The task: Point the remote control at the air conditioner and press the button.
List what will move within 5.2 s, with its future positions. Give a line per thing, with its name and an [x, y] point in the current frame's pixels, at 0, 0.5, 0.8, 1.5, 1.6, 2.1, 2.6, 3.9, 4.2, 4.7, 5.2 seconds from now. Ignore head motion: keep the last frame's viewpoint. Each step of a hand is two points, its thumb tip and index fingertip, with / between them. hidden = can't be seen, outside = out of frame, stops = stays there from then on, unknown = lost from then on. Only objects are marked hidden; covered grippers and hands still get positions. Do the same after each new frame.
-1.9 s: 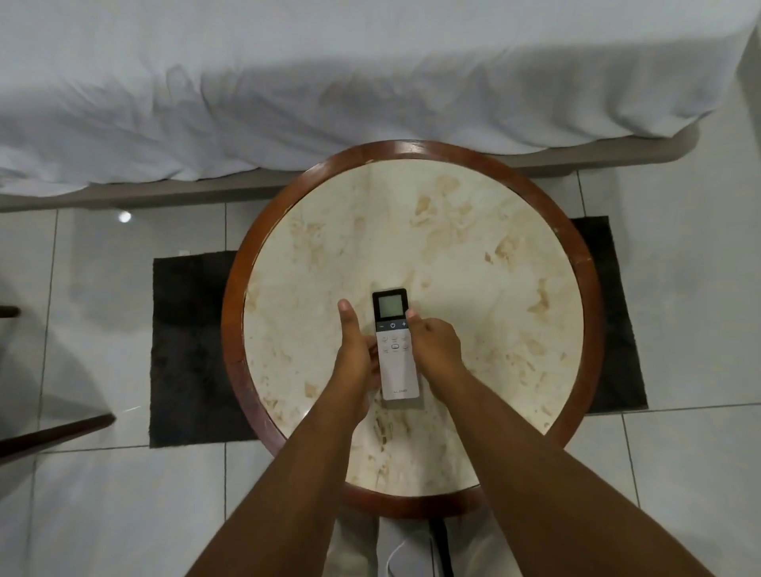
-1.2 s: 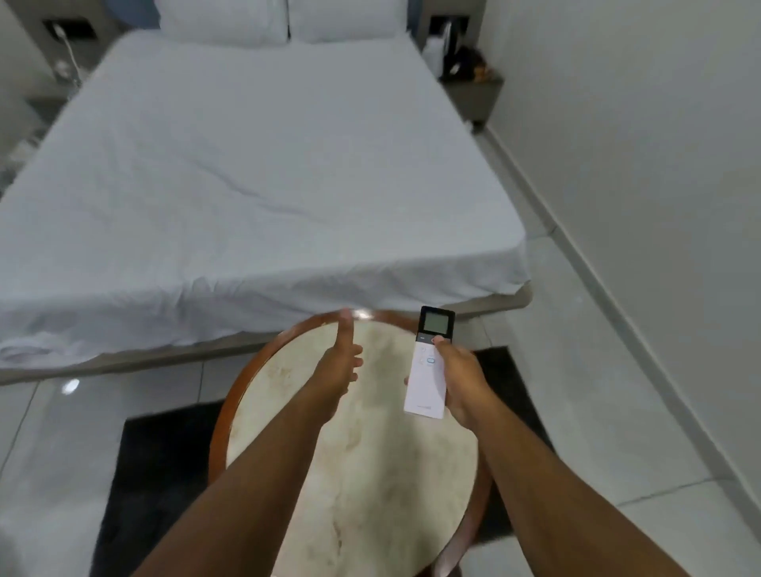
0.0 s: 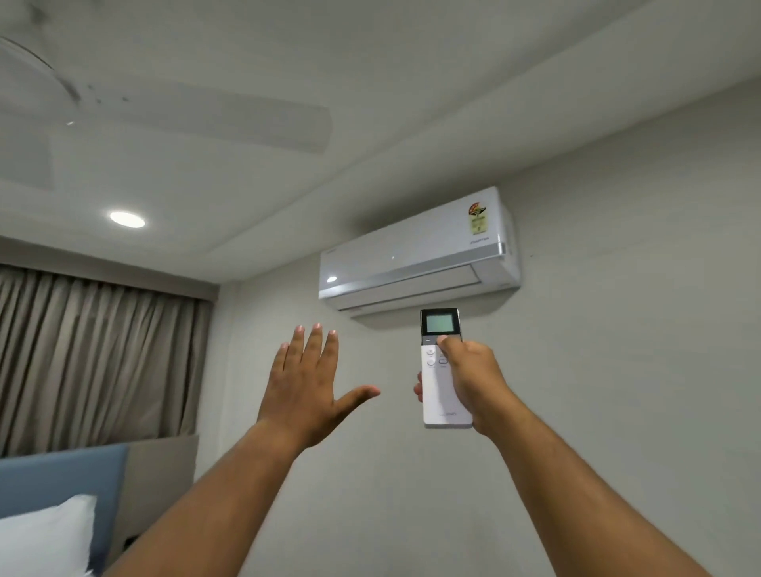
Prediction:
white and black remote control: [444, 368] [439, 360] [433, 359] [450, 354] [451, 358] [445, 359] [444, 359] [452, 372] [462, 378] [460, 377] [450, 370]
left hand: [371, 387]/[329, 325] [367, 381]/[322, 317] [363, 376]/[317, 311] [368, 370]/[320, 304] [370, 370]/[321, 303] [372, 374]/[323, 307] [365, 373]/[319, 308] [370, 391]/[325, 328] [375, 397]/[331, 333] [372, 396]/[329, 331] [360, 388]/[318, 322]
right hand: [441, 346]/[432, 360] [438, 332]/[431, 350] [434, 327]/[424, 345] [451, 350]/[444, 344] [451, 353]/[444, 346] [445, 350]/[438, 343] [442, 350]/[436, 344] [450, 363]/[446, 355] [458, 368]/[454, 358] [455, 367]/[451, 358] [447, 360]/[443, 350]

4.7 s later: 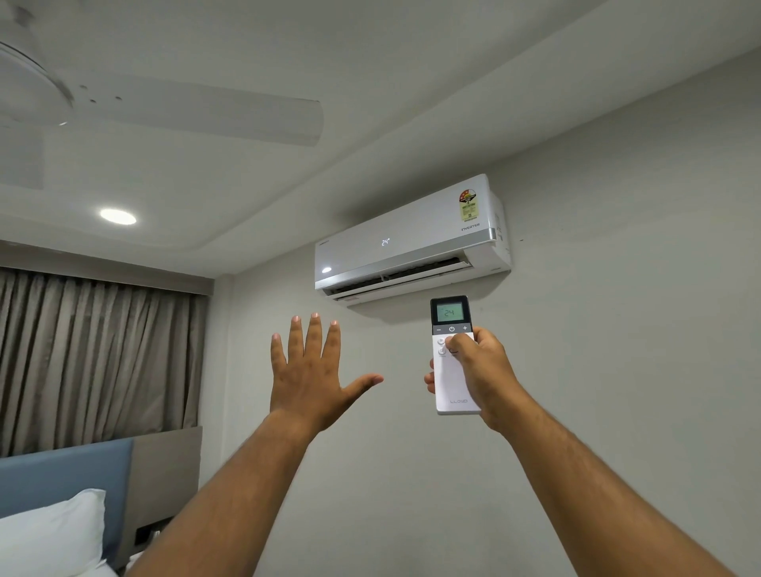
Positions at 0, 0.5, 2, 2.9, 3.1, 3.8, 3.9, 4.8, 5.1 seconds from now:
white and black remote control: [454, 355] [446, 348] [440, 345] [443, 350] [442, 350] [440, 349] [439, 349] [434, 343] [429, 347]
left hand: [375, 375]/[331, 317] [363, 368]/[320, 310] [355, 361]/[312, 304] [361, 368]/[320, 309] [362, 369]/[321, 310] [361, 367]/[317, 309] [361, 368]/[316, 310] [350, 371]/[306, 314] [348, 375]/[305, 318]
right hand: [450, 346]/[446, 338] [442, 340]/[438, 331] [436, 337]/[433, 341] [440, 342]/[436, 346] [439, 341]/[434, 345] [437, 340]/[431, 344] [435, 340]/[431, 344] [430, 336]/[426, 340] [426, 337]/[422, 341]

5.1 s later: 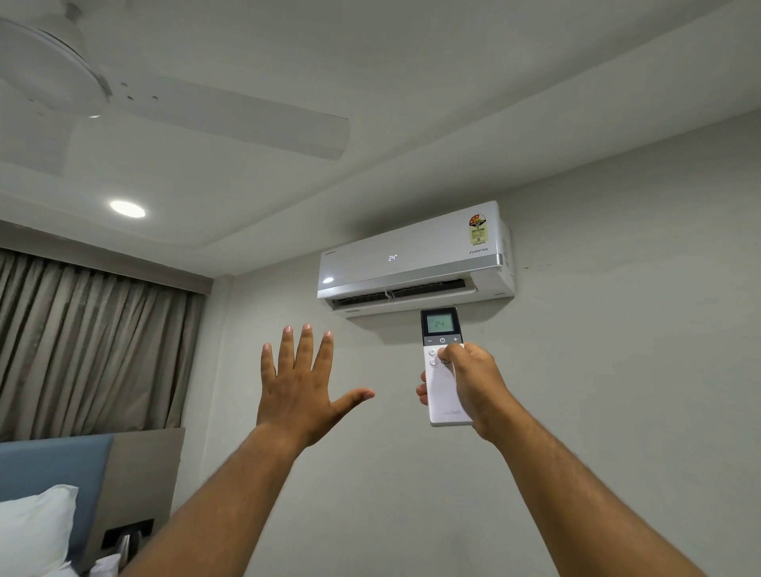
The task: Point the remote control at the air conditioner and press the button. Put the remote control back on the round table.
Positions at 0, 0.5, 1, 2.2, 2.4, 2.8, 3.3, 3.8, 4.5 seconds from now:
white and black remote control: [445, 366] [446, 366] [442, 373] [402, 382] [386, 383] [295, 414] outside outside hidden
left hand: [366, 389]/[324, 328] [365, 393]/[325, 331] [362, 395]/[323, 335] [334, 385]/[297, 348] [323, 370]/[304, 362] [277, 401]/[286, 405] outside unknown
right hand: [443, 357]/[438, 360] [443, 356]/[439, 359] [439, 363]/[434, 368] [405, 354]/[393, 373] [394, 356]/[379, 374] [307, 383]/[291, 397] outside outside unknown

